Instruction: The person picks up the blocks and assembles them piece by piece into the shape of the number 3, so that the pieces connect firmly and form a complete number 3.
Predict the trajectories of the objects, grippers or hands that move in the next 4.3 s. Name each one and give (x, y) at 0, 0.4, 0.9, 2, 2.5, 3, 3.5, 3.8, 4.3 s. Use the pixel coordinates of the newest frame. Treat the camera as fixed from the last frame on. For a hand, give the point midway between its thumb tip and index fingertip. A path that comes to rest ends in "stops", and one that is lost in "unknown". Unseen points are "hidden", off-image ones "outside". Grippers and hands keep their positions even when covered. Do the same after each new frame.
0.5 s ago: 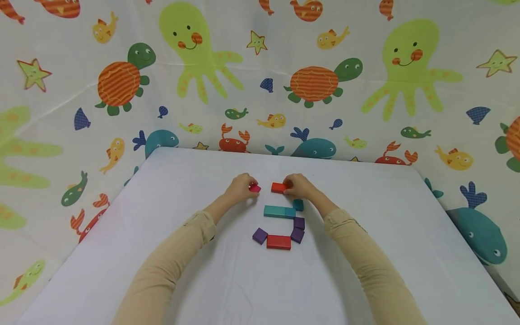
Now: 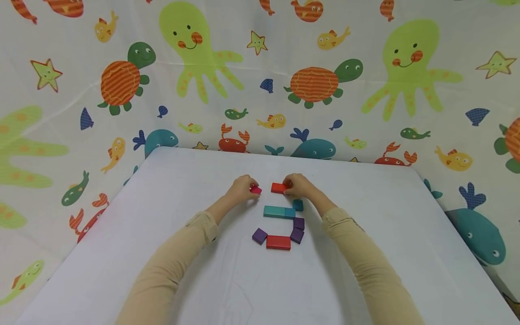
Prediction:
left hand: (255, 192) (260, 191) (264, 188) (263, 189) (263, 188) (263, 188) (263, 188) (264, 187) (250, 179)

